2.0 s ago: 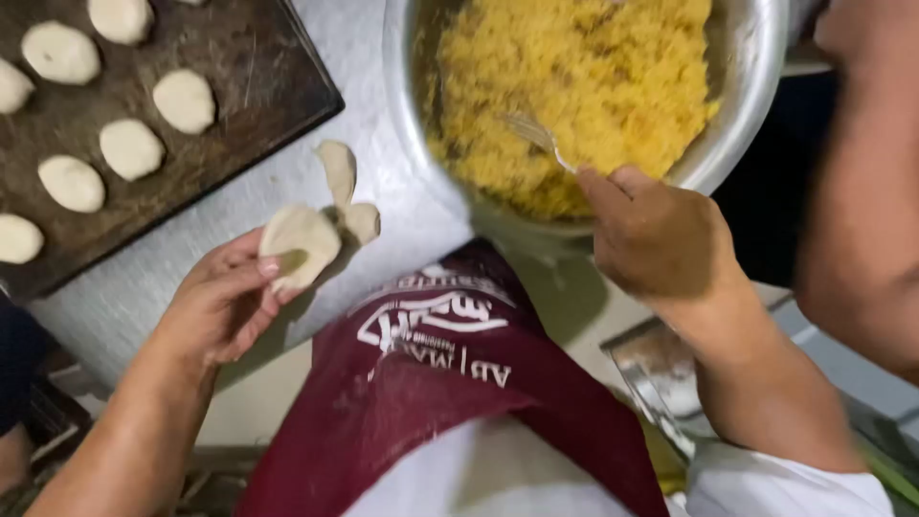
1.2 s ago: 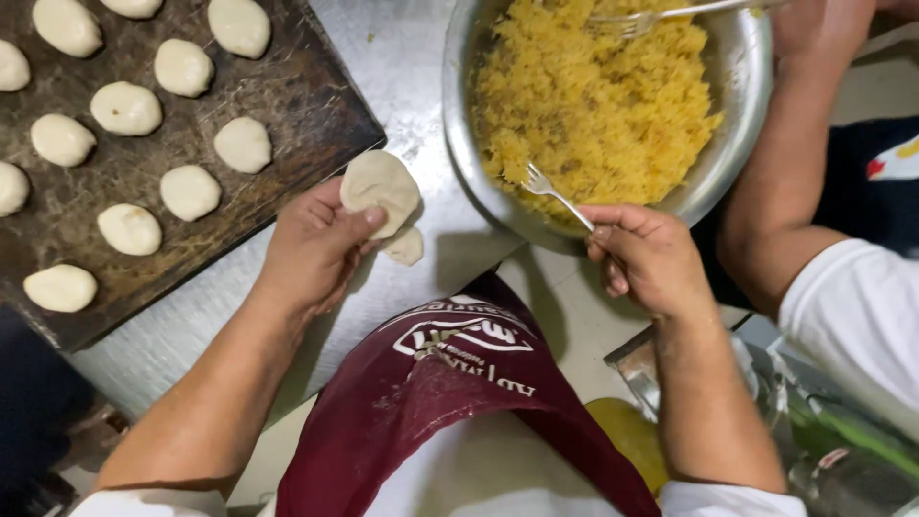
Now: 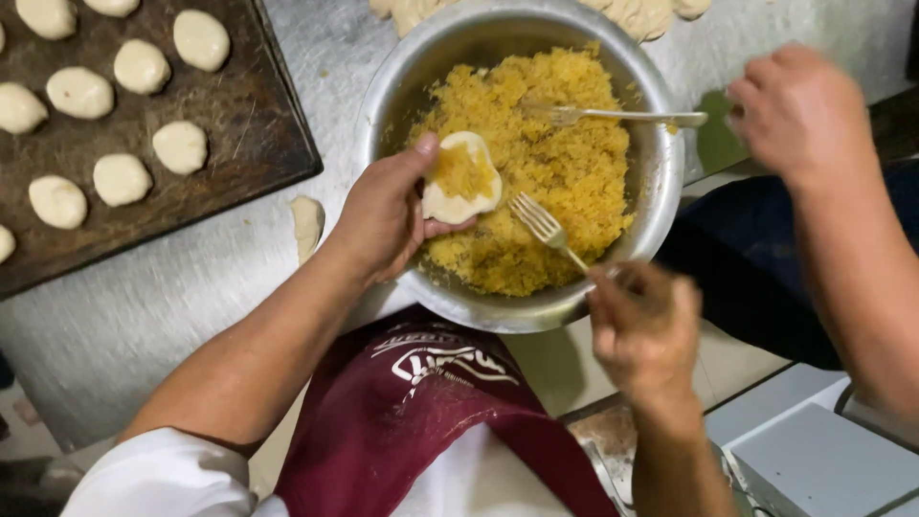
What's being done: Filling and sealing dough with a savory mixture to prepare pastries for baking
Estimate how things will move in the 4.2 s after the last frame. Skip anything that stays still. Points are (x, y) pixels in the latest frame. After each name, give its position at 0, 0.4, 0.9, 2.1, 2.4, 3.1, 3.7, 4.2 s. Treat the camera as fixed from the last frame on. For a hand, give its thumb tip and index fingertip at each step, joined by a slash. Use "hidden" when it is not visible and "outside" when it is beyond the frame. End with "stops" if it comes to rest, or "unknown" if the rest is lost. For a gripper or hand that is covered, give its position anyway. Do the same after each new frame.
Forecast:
silver fork: (566, 250) (581, 247) (601, 244) stops
round piece of dough: (459, 177) (415, 250) (247, 296) (149, 310) (201, 312) (266, 136) (280, 138) (280, 138)
left hand: (434, 134)/(462, 156) (410, 257)/(414, 228) (203, 347)/(192, 274) (105, 314)/(92, 287) outside (168, 232)/(126, 167) (134, 139)/(87, 74) (41, 9)/outside
right hand: (597, 288)/(596, 277) (420, 231)/(412, 221) (209, 325)/(187, 311) outside/(47, 282) (143, 291)/(123, 267) (218, 179)/(217, 126) (172, 80)/(194, 32) outside

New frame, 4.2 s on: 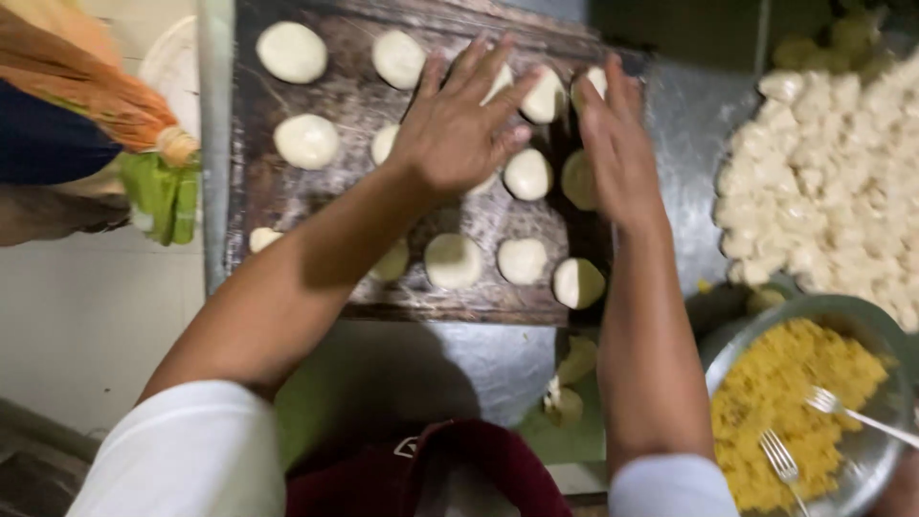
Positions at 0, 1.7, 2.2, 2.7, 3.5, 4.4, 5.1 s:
silver fork: (791, 481) (791, 481) (791, 481) (791, 481) (792, 514) outside outside
left hand: (528, 132)/(541, 66) (349, 107)/(323, 48) (295, 325)/(270, 265) (319, 337)/(303, 252) outside (755, 510)/(819, 476) outside
right hand: (588, 117)/(585, 79) (355, 205)/(377, 138) (328, 336)/(344, 265) outside/(581, 504) outside outside outside

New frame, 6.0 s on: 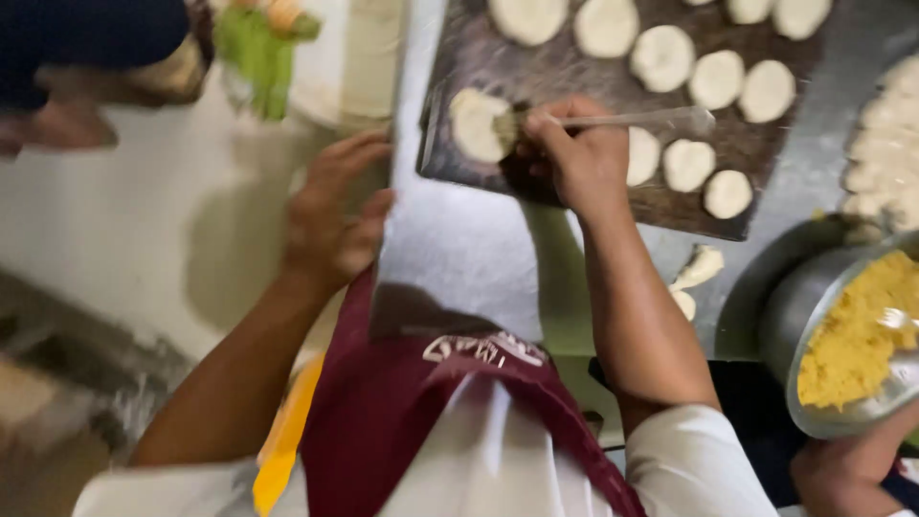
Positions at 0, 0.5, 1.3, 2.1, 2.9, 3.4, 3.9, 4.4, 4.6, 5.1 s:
silver fork: (603, 122) (677, 164) (764, 216) (835, 152) (897, 3) (795, 86) (763, 60) outside outside outside
left hand: (384, 189)/(377, 154) (322, 245)/(309, 249) (299, 241)/(283, 214) (273, 241)/(246, 209) (337, 319)/(315, 285) (311, 330)/(285, 312) (321, 323)/(293, 301) (268, 324)/(240, 305) (282, 329)/(251, 312) (281, 347)/(252, 334)
right hand: (541, 123)/(545, 122) (618, 156)/(621, 161) (718, 175)/(719, 184) (819, 107)/(810, 120) outside (760, 68)/(764, 76) (702, 57)/(694, 70) outside outside outside/(639, 8)

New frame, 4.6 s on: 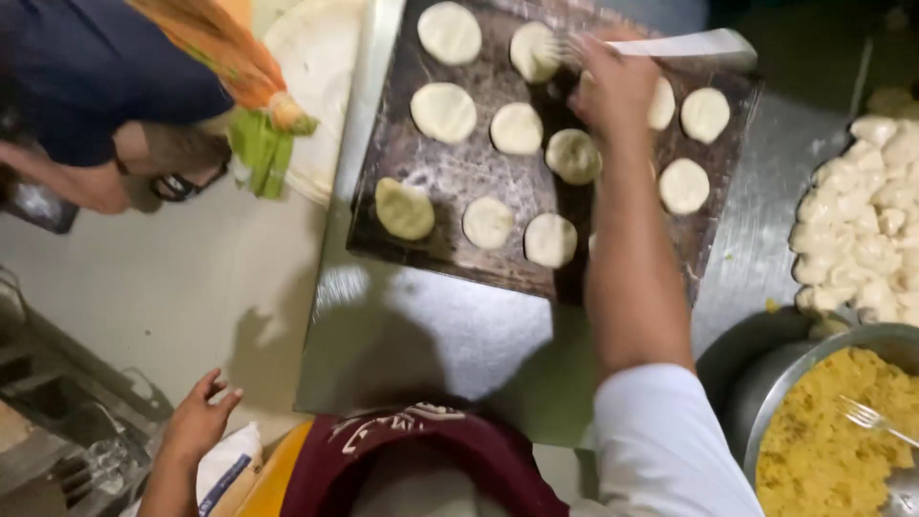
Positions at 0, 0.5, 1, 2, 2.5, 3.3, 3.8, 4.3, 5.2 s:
silver fork: (639, 47) (605, 106) (548, 107) hidden hidden hidden hidden hidden hidden
dark metal baking tray: (553, 151) (553, 151) (553, 151) (598, 183) (366, 166) outside outside outside outside
round piece of dough: (659, 288) (659, 288) (659, 288) hidden hidden outside outside hidden hidden
left hand: (239, 397)/(217, 377) (238, 415)/(215, 399) (216, 324)/(207, 295) (396, 195)/(393, 184) (332, 209)/(348, 214) (130, 428)/(158, 420) (59, 387)/(83, 386) outside outside
right hand: (580, 52)/(590, 58) (540, 112)/(545, 126) (463, 107)/(470, 117) (677, 174)/(683, 133) unknown

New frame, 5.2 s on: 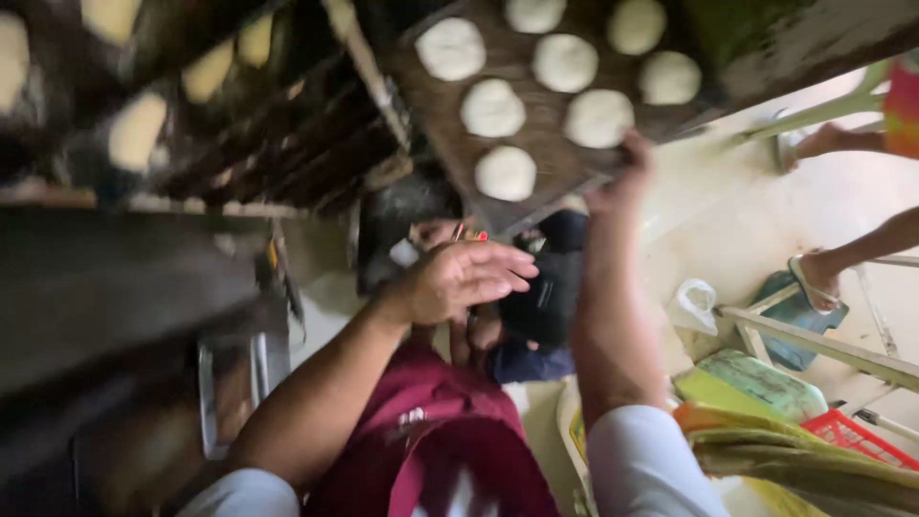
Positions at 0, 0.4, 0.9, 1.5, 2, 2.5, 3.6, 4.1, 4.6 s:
silver fork: hidden (596, 27) (565, 414) outside outside outside stops
dark metal baking tray: (553, 79) outside hidden hidden hidden hidden hidden hidden hidden
left hand: (508, 286)/(525, 253) (577, 70)/(570, 38) (533, 163)/(558, 149) outside outside outside outside outside outside
right hand: (649, 146)/(638, 135) (566, 59)/(561, 72) (577, 461)/(577, 439) outside outside outside outside outside outside

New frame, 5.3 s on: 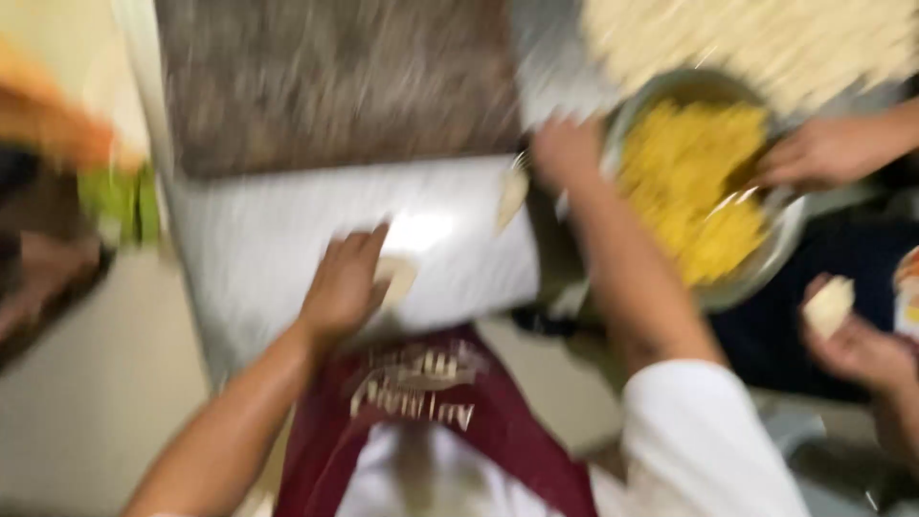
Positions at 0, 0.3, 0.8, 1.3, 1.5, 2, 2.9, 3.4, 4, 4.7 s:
silver fork: (598, 160) (635, 166) (710, 176) (693, 175) (677, 181) (648, 194) (721, 248) (713, 258) (726, 248) (726, 248)
round piece of dough: (395, 279) (411, 280) (371, 270) (139, 253) (190, 301) (364, 220) (774, 202) (766, 196) (506, 174) (377, 229)
left hand: (389, 282)/(384, 230) (397, 276)/(387, 268) (364, 279)/(362, 245) (143, 243)/(128, 301) (191, 288)/(183, 288) (356, 229)/(357, 206) (688, 209)/(685, 201) (692, 187)/(680, 193) (501, 202)/(491, 163) (401, 241)/(399, 231)
right hand: (548, 150)/(549, 147) (518, 136)/(508, 133) (730, 212)/(710, 188) (706, 200)/(704, 205) (692, 208)/(687, 212) (695, 229)/(663, 203) (762, 263)/(757, 248) (763, 267)/(750, 261) (512, 218)/(513, 184) (418, 243)/(410, 239)

